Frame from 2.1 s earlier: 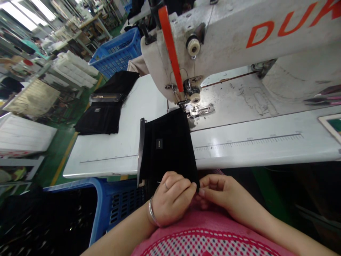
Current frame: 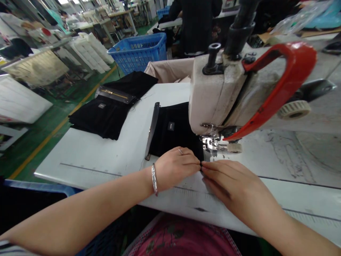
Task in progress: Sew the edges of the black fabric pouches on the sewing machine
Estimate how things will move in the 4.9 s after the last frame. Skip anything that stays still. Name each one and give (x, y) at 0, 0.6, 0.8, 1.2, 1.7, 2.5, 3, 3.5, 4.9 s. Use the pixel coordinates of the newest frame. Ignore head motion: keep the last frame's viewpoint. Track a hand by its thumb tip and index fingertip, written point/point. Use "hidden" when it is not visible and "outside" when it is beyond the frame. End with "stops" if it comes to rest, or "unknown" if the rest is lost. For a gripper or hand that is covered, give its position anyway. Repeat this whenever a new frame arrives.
black fabric zipper pouch: (175, 132) (176, 115) (176, 112) (174, 112) (161, 176) (172, 172) (169, 172) (171, 146) (171, 130)
left hand: (199, 171)/(202, 171) (196, 143)/(200, 143) (195, 138)/(198, 141) (193, 138)/(197, 139) (191, 160)/(199, 151) (196, 176)/(205, 163) (206, 213)/(210, 187) (197, 178)/(205, 167) (198, 152)/(201, 155)
right hand: (209, 181)/(201, 172) (210, 163)/(203, 154) (210, 162)/(203, 155) (217, 155)/(213, 150) (220, 150)/(222, 147) (219, 185)/(218, 194) (227, 186)/(222, 196) (218, 170)/(204, 163) (211, 160)/(205, 157)

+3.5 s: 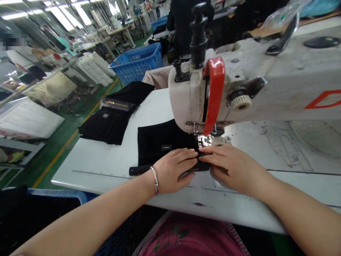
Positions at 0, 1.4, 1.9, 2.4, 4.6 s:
black fabric zipper pouch: (168, 146) (167, 131) (166, 127) (164, 128) hidden
left hand: (194, 175)/(201, 164) (194, 150)/(197, 152) (193, 143)/(197, 144) (193, 142)/(197, 143) (105, 209)/(102, 209)
right hand: (214, 165)/(200, 160) (206, 157)/(202, 155) (207, 152)/(201, 146) (208, 153)/(201, 145) unknown

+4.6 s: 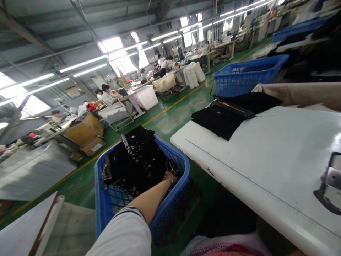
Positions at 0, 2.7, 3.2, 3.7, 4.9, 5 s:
black fabric zipper pouch: (230, 112) (230, 112) (230, 112) (226, 111) (278, 188) (281, 190)
left hand: (177, 174)/(174, 172) (243, 187)/(232, 193) (233, 134)/(230, 130) (221, 127)/(219, 125) (294, 179)/(287, 166) (297, 180)/(293, 175)

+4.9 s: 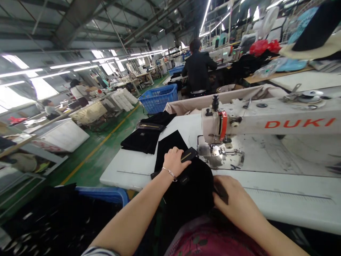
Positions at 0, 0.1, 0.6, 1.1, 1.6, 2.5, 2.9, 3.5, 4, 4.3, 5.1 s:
black fabric zipper pouch: (184, 174) (184, 176) (193, 193) (195, 198) (198, 200) (199, 194) (196, 202) (183, 186) (193, 172) (195, 173) (189, 160)
left hand: (189, 162)/(186, 156) (190, 163)/(188, 161) (190, 178)/(191, 175) (188, 189)/(189, 178) (188, 187)/(189, 180) (191, 192)/(192, 194) (190, 190)/(186, 181) (196, 162)/(198, 153) (204, 154)/(203, 149) (209, 154)/(207, 149) (208, 144)/(208, 144)
right hand: (215, 192)/(211, 181) (215, 188)/(215, 176) (211, 187)/(212, 188) (213, 192)/(211, 191) (213, 190)/(214, 192) (209, 196)/(210, 200) (207, 193)/(212, 197) (202, 184)/(200, 184) (216, 163)/(206, 157) (214, 164)/(201, 156) (215, 167)/(208, 163)

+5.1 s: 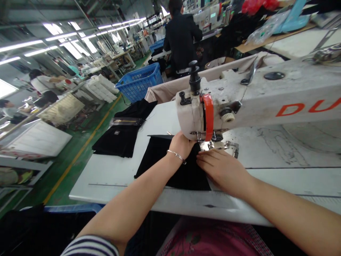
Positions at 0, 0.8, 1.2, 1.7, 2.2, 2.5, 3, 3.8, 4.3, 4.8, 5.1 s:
left hand: (195, 137)/(196, 136) (197, 154)/(203, 150) (197, 153)/(203, 150) (208, 184)/(206, 154) (183, 175)/(189, 166) (182, 174)/(189, 163) (182, 174)/(190, 163) (191, 178)/(208, 172) (191, 169)/(193, 169) (191, 169)/(196, 165) (193, 170)/(199, 166)
right hand: (204, 167)/(196, 162) (208, 172)/(199, 167) (208, 173)/(200, 167) (220, 174)/(204, 169) (213, 161)/(216, 162) (215, 204)/(210, 192) (211, 201)/(208, 200) (212, 203)/(209, 203) (213, 180)/(208, 180) (214, 168)/(204, 160) (216, 168)/(205, 161)

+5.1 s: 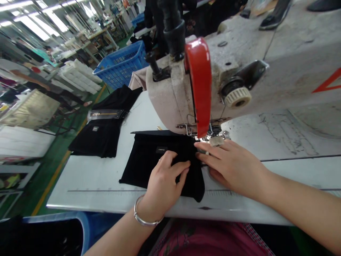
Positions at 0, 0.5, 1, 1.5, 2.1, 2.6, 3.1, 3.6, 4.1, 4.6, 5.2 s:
black fabric zipper pouch: (163, 162) (163, 161) (163, 161) (163, 161) (163, 161) (163, 160) (163, 159) (161, 155) (160, 154) (162, 155) (164, 156)
left hand: (185, 168)/(192, 162) (186, 168)/(192, 163) (182, 166)/(193, 152) (186, 167)/(193, 160) (183, 172)/(196, 161) (180, 178)/(196, 172) (181, 173)/(198, 168) (184, 159)/(191, 157) (183, 164)/(193, 158) (193, 186)/(205, 179) (196, 190)/(208, 190)
right hand: (211, 164)/(198, 157) (211, 164)/(197, 156) (210, 172)/(201, 169) (212, 163)/(201, 158) (212, 167)/(199, 161) (209, 173)/(200, 172) (209, 176)/(201, 175) (214, 182)/(195, 172) (211, 193)/(198, 188) (219, 204)/(205, 195) (218, 202)/(210, 194)

